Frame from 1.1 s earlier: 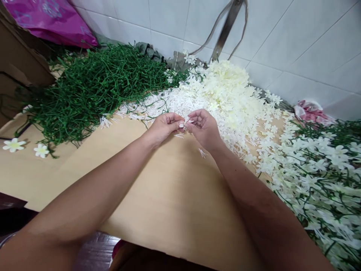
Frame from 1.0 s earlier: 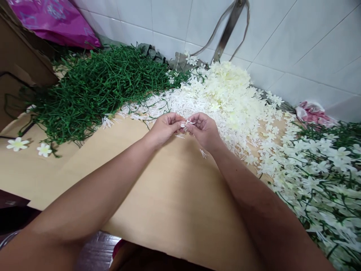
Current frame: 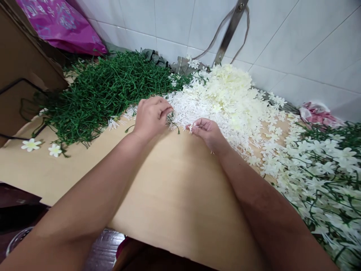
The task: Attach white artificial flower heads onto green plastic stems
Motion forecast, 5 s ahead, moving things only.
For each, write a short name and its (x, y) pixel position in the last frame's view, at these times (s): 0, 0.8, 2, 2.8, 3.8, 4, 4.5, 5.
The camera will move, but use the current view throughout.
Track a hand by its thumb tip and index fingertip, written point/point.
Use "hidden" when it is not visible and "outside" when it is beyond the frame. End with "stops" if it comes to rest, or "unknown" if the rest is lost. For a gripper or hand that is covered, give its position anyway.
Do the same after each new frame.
white artificial flower head: (191, 128) (194, 126) (209, 108) (175, 170) (194, 130) (192, 131) (187, 131) (189, 135)
forked green plastic stem: (172, 123) (168, 115) (174, 123) (171, 118) (179, 146) (177, 146) (176, 145) (175, 148)
forked green plastic stem: hidden (178, 120) (191, 118) (203, 111) stops
left hand: (170, 111)/(175, 113) (167, 98)/(164, 98) (174, 109)/(171, 106) (169, 99)/(171, 105) (194, 131)/(186, 141) (194, 130)/(185, 141) (192, 132)/(181, 137) (192, 138)/(183, 140)
right hand: (188, 129)/(193, 128) (193, 126)/(197, 125) (207, 110)/(209, 111) (181, 167)/(178, 162) (195, 131)/(196, 132) (190, 134)/(195, 132) (183, 135)/(191, 133) (185, 137)/(192, 136)

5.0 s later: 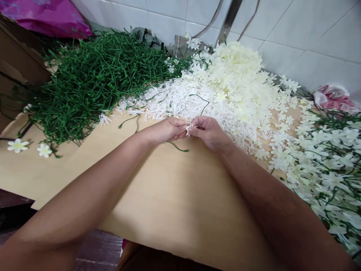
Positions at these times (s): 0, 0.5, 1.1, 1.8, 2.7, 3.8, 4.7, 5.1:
white artificial flower head: (189, 129) (189, 127) (195, 119) (198, 132) (208, 178) stops
forked green plastic stem: (174, 145) (178, 142) (181, 135) (181, 138) (185, 163) stops
white artificial flower head: hidden hidden hidden hidden hidden hidden (219, 72) (194, 90)
white plastic stamen: hidden hidden hidden hidden (215, 115) (257, 87) (259, 89) (236, 98)
left hand: (193, 133)/(183, 135) (195, 128)/(184, 133) (190, 103)/(184, 122) (193, 133)/(190, 129) (211, 116)/(206, 115) (241, 87)/(235, 96) (211, 80)/(215, 75) (188, 89)/(188, 90)
right hand: (184, 133)/(193, 130) (185, 129)/(193, 127) (193, 115)/(201, 115) (207, 133)/(201, 134) (217, 115)/(224, 121) (248, 87)/(252, 87) (247, 88)/(250, 90) (230, 99)/(231, 101)

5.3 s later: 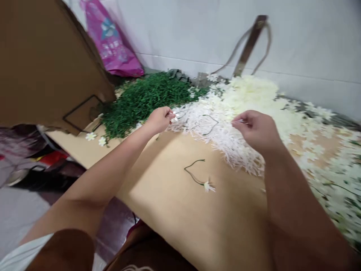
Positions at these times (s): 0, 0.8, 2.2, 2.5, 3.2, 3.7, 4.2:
white artificial flower head: (174, 117) (99, 138) stops
white plastic stamen: (240, 120) (256, 117) (234, 116) (237, 117) (236, 119) (220, 126) (217, 123)
white artificial flower head: hidden hidden (229, 111) (227, 114) (218, 118) (215, 117) (214, 121)
right hand: (232, 124)/(233, 124) (249, 119)/(250, 120) (230, 118)/(232, 118) (230, 117)/(234, 117) (231, 117)/(233, 117) (220, 117)/(220, 119) (214, 118)/(217, 120)

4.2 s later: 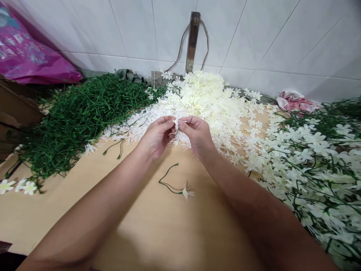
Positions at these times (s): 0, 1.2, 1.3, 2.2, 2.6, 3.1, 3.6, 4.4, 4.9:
white artificial flower head: (187, 193) (187, 193) (173, 178) (165, 173) (165, 173) (159, 174) (157, 172) (141, 171) (146, 176)
forked green plastic stem: (165, 180) (166, 181) (163, 172) (155, 162) (154, 163) (150, 163) (149, 161) (147, 157) (144, 167)
white artificial flower head: (177, 124) (175, 135) (175, 135) (168, 141) (167, 144) (162, 144) (159, 144) (167, 140) (166, 143)
left hand: (177, 121)/(173, 120) (176, 163)/(174, 166) (175, 156)/(172, 157) (170, 144)/(165, 146) (170, 144)/(164, 145) (167, 144)/(161, 145) (168, 142)/(160, 143) (169, 136)/(164, 148) (171, 142)/(165, 151)
right hand: (175, 122)/(179, 123) (168, 136)/(177, 133) (169, 138)/(176, 135) (164, 143)/(173, 142) (163, 147)/(171, 144) (159, 147)/(168, 145) (157, 143)/(165, 144) (166, 139)/(170, 142) (164, 145)/(172, 143)

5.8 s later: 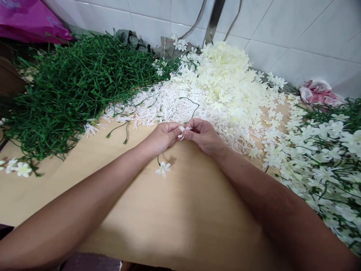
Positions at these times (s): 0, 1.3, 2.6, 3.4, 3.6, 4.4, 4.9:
forked green plastic stem: (193, 103) (193, 103) (193, 103) (181, 133) (193, 124) (179, 155) (179, 155)
left hand: (189, 129)/(178, 138) (189, 124)/(180, 136) (192, 128)/(189, 138) (182, 117)/(181, 117) (183, 118)/(182, 123) unknown
right hand: (181, 135)/(187, 133) (186, 129)/(187, 126) (259, 107)/(264, 91) (180, 125)/(182, 128) (188, 123)/(190, 127) (209, 105)/(207, 106) (192, 113)/(193, 108)

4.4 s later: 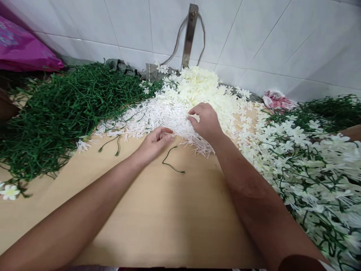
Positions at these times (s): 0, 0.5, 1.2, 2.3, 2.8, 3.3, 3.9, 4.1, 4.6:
forked green plastic stem: (168, 161) (168, 161) (168, 161) (168, 161) (168, 161) (168, 161) (163, 164) (162, 164) (155, 164)
white artificial flower head: hidden (164, 133) (163, 131) (161, 131) (160, 130) (165, 136) (178, 143) stops
white plastic stamen: hidden (184, 121) (185, 112) (165, 132) (167, 128) (170, 136) (182, 141) (182, 141) (180, 142)
right hand: (189, 116)/(188, 117) (176, 124)/(177, 119) (182, 112)/(186, 120) (165, 133)/(165, 135) (166, 130)/(171, 135) (165, 137)/(167, 137) (177, 144)/(182, 142) (176, 147)/(181, 141) (175, 148)/(181, 144)

